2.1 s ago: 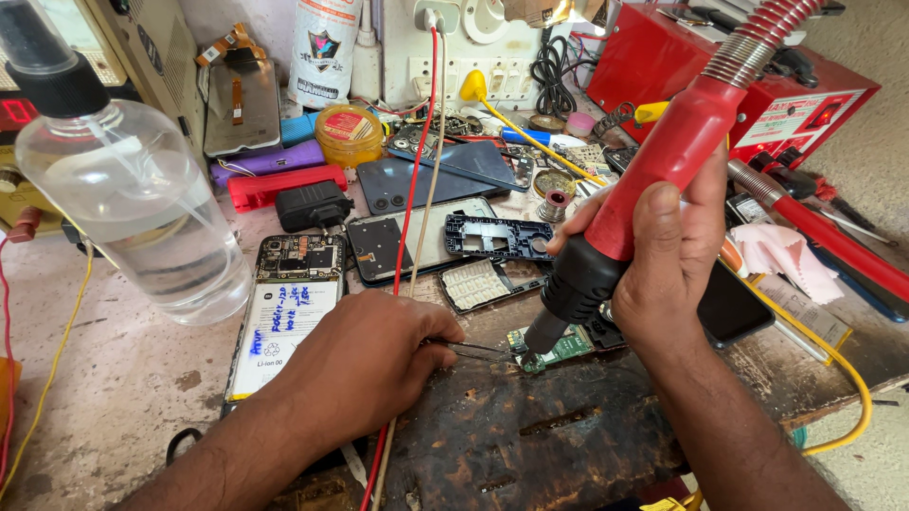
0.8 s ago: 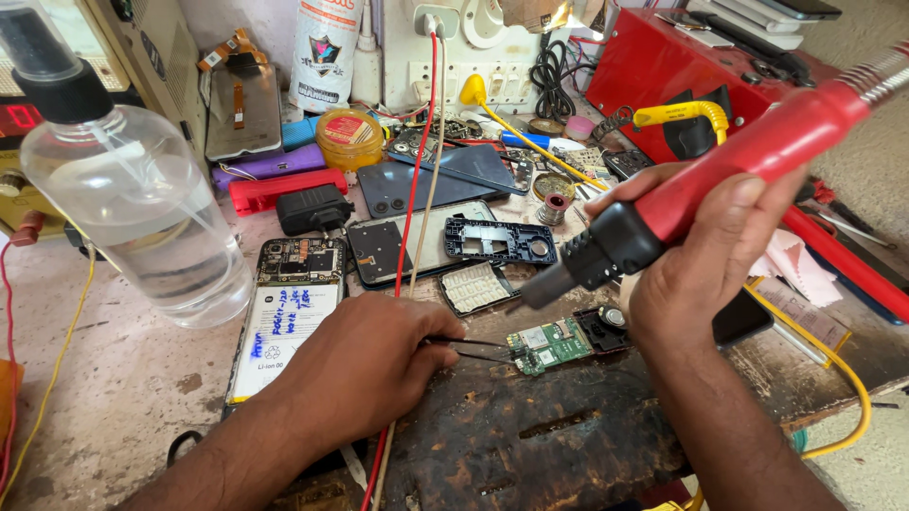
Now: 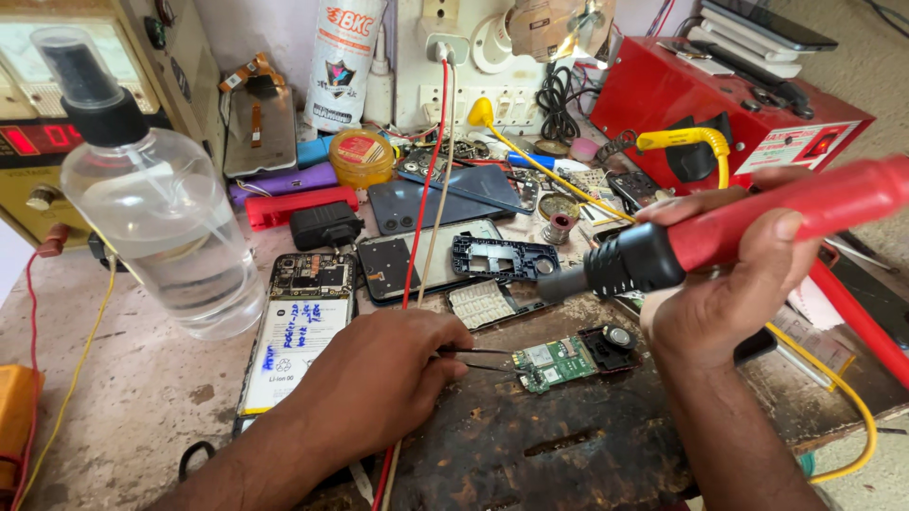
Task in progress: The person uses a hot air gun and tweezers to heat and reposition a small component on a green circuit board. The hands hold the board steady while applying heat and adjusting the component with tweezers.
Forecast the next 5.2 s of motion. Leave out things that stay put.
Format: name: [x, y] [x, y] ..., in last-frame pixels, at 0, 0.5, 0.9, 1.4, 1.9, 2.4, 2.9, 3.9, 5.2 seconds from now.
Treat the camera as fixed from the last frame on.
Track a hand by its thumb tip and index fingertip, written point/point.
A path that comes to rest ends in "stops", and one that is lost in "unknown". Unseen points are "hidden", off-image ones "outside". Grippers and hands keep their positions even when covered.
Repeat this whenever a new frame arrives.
red hot air gun: [717, 237] [661, 226] stops
right hand: [781, 216]/[758, 180] [700, 225]/[689, 147] [709, 220]/[685, 150] [707, 223]/[704, 147] [710, 215]/[705, 147] stops

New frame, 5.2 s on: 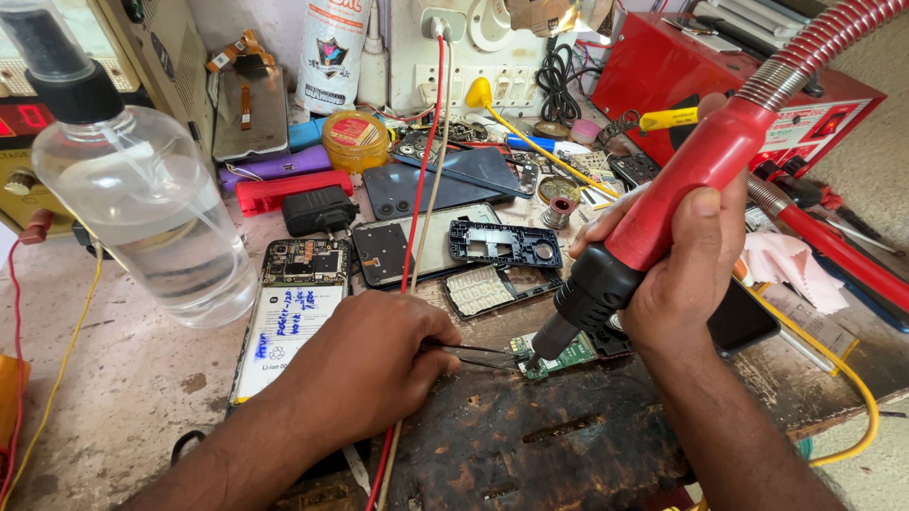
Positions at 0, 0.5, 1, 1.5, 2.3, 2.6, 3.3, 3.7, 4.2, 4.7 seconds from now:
left hand: [450, 364]/[456, 344] [450, 382]/[451, 366] [455, 381]/[453, 367] [455, 379]/[453, 366] [463, 381]/[452, 367] [455, 379]/[453, 366] [459, 383]/[451, 372] [458, 385]/[448, 376] [455, 383]/[450, 368] [454, 376]/[450, 359]

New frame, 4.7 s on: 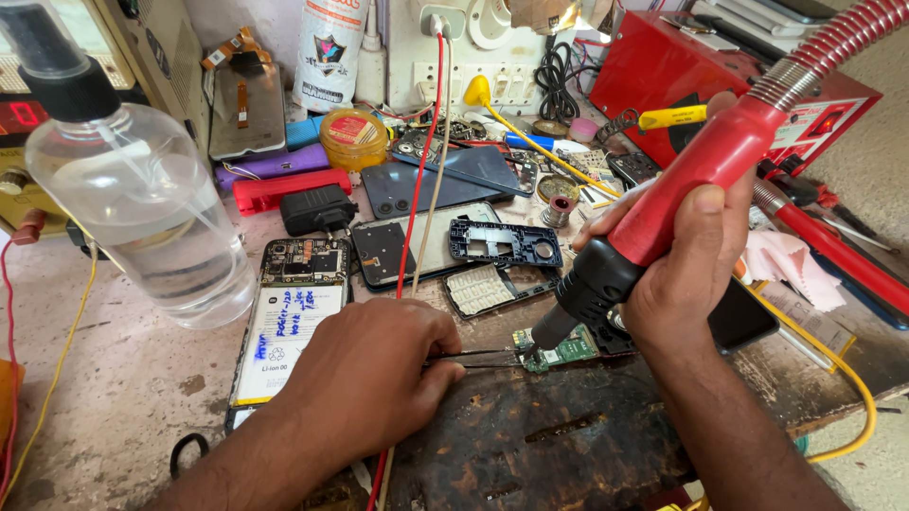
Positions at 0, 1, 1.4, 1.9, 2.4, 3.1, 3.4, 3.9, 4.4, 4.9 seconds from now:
left hand: [455, 375]/[451, 357] [451, 365]/[453, 353] [450, 361]/[448, 346] [452, 364]/[450, 351] [455, 364]/[455, 351] [454, 365]/[454, 351] [454, 364]/[454, 353] [453, 363]/[453, 352] [452, 377]/[452, 369] [454, 381]/[454, 378]

